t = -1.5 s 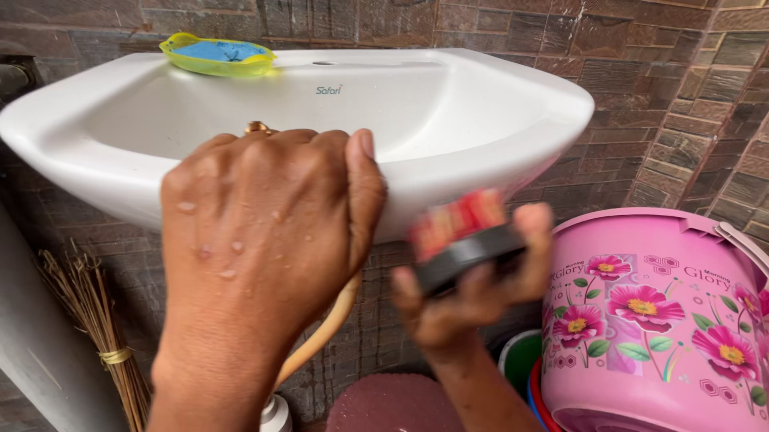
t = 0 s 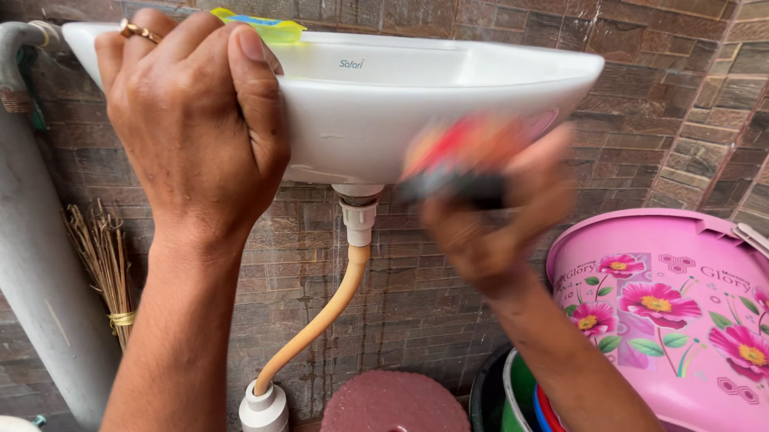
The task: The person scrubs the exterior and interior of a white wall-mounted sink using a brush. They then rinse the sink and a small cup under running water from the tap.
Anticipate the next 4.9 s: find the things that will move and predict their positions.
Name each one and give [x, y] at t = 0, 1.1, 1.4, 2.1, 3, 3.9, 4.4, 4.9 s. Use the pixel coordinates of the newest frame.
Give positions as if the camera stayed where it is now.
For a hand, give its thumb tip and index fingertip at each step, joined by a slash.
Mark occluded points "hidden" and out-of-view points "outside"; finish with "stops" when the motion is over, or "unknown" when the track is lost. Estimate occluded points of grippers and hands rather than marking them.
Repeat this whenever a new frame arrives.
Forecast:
black scrub brush with red bristles: [463, 168] [360, 204] [495, 106] [438, 176] [297, 210] [431, 136] [215, 167] [171, 193]
left hand: [224, 66]/[251, 96] [231, 25]/[241, 74] [218, 20]/[232, 61] [266, 42]/[256, 90] [140, 55]/[192, 79] outside/[106, 57] [118, 21]/[179, 58] [97, 30]/[155, 67]
right hand: [417, 209]/[454, 150] [337, 228]/[299, 212] [427, 190]/[452, 145] [403, 202]/[404, 165] [281, 236]/[236, 219] [346, 163]/[362, 90] [249, 186]/[210, 148] [153, 190]/[154, 156]

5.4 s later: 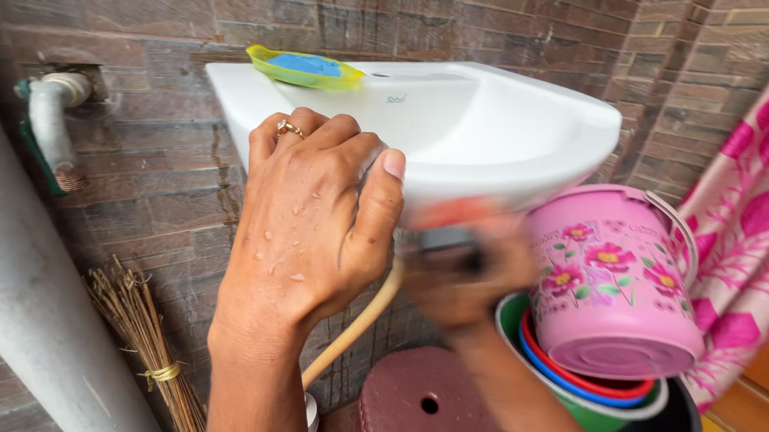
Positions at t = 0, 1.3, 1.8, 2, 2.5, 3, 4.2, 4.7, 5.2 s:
black scrub brush with red bristles: [454, 238] [421, 217] [616, 186] [430, 263] [591, 216] [604, 233] [159, 304] [84, 192] [87, 150]
left hand: [390, 164]/[372, 176] [391, 125]/[379, 163] [386, 127]/[360, 166] [388, 133]/[363, 173] [381, 138]/[365, 178] [382, 169]/[356, 230] [200, 326]/[51, 249] [24, 155]/outside [100, 103]/outside
right hand: [413, 251]/[455, 228] [396, 259]/[454, 223] [560, 200]/[624, 170] [412, 282]/[466, 255] [534, 237]/[617, 193] [580, 245]/[666, 220] [243, 344]/[226, 337] [279, 168]/[351, 189] [293, 163]/[352, 195]

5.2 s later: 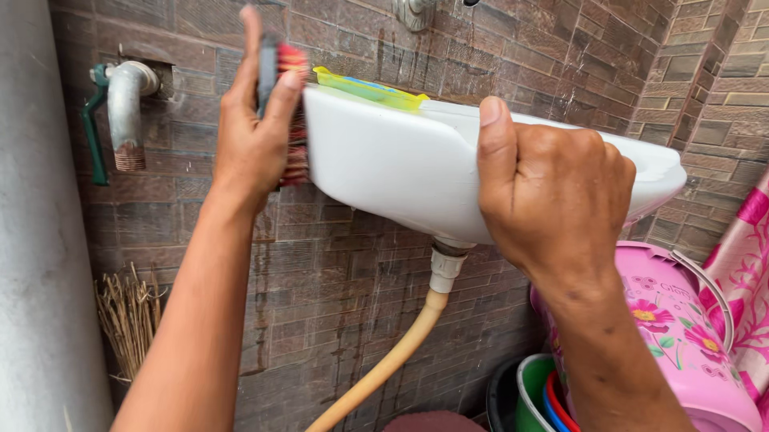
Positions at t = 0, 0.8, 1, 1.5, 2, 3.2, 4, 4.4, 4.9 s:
black scrub brush with red bristles: [279, 110] [282, 136] [340, 138] [488, 137] [704, 316] outside [545, 269] [708, 254] [656, 233]
left hand: [310, 68]/outside [300, 113]/[230, 63] [348, 161]/[293, 112] [505, 166]/[529, 101] [711, 349]/[721, 263] [552, 143]/[527, 157] [539, 132]/[530, 146] [520, 136]/[514, 150] [529, 139]/[521, 158]
right hand: [488, 108]/[501, 161] [493, 97]/[499, 145] [518, 123]/[504, 154] [637, 157]/[598, 183] outside/[664, 253] [716, 215]/outside [524, 265]/[601, 278] [672, 245]/[755, 230] [727, 192]/[733, 177]

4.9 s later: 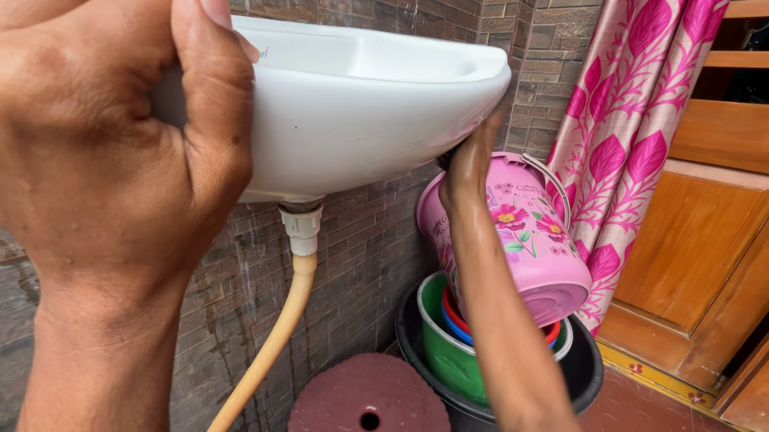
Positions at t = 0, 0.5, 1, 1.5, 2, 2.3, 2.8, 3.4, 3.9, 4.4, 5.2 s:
black scrub brush with red bristles: [454, 154] [519, 105] [439, 150] [470, 113] [527, 32] [527, 20] [510, 48] [531, 91] [504, 99] [424, 29] [460, 33]
left hand: [176, 48]/[211, 83] [308, 27]/[282, 48] [430, 37]/[386, 82] [421, 50]/[404, 97] [432, 25]/[417, 85] [437, 13]/[418, 84] [442, 11]/[405, 89] [463, 24]/[413, 95] [405, 31]/[385, 81] [488, 45]/[464, 64] [470, 40]/[461, 59]
right hand: [491, 102]/[503, 89] [476, 120]/[538, 91] [456, 152]/[484, 125] [453, 128]/[511, 96] [504, 67]/[531, 31] [516, 28]/[532, 0] [503, 76]/[531, 38] [519, 126]/[555, 85] [514, 104]/[512, 74] [438, 30]/[416, 24] [470, 45]/[460, 33]

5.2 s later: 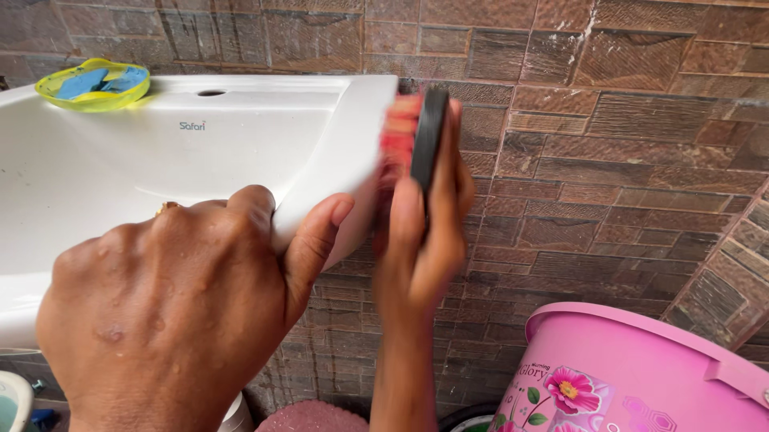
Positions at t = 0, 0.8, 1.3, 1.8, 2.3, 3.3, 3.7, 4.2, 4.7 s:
black scrub brush with red bristles: [415, 146] [418, 125] [373, 163] [348, 202] [392, 103] [193, 78] [209, 86] [279, 9] [412, 100]
left hand: [312, 212]/[222, 264] [282, 203]/[229, 272] [260, 194]/[228, 258] [261, 199]/[235, 262] [275, 203]/[244, 281] unknown
right hand: [410, 186]/[442, 136] [408, 144]/[421, 93] [384, 203]/[417, 131] [391, 255]/[418, 169] [389, 135]/[414, 67] [185, 110]/[149, 34] [190, 115]/[162, 50] [280, 20]/outside [429, 106]/[437, 60]

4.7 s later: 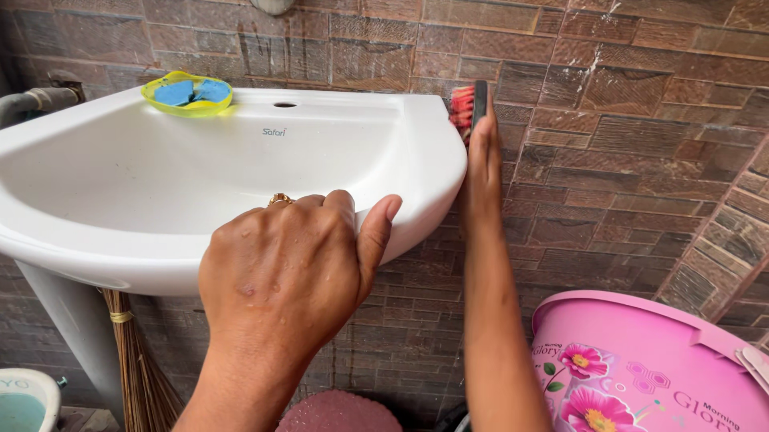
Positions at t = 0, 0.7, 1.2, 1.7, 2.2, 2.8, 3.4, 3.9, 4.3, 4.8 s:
black scrub brush with red bristles: [471, 114] [467, 162] [430, 205] [320, 279] [203, 306] [200, 313] [247, 297] [331, 273] [307, 278] [233, 307]
left hand: [384, 199]/[327, 253] [338, 192]/[316, 251] [97, 204]/[113, 235] [59, 217]/[83, 258] [47, 224]/[81, 242] [65, 217]/[97, 223] [86, 219]/[104, 234] [86, 237]/[108, 219] [86, 239]/[110, 251] outside
right hand: [488, 118]/[488, 87] [472, 180]/[494, 141] [411, 224]/[474, 172] [279, 296]/[336, 286] [206, 307]/[154, 332] [211, 314]/[164, 318] [240, 303]/[198, 299] [303, 293]/[258, 290] [292, 298]/[248, 309] [217, 325]/[178, 327]

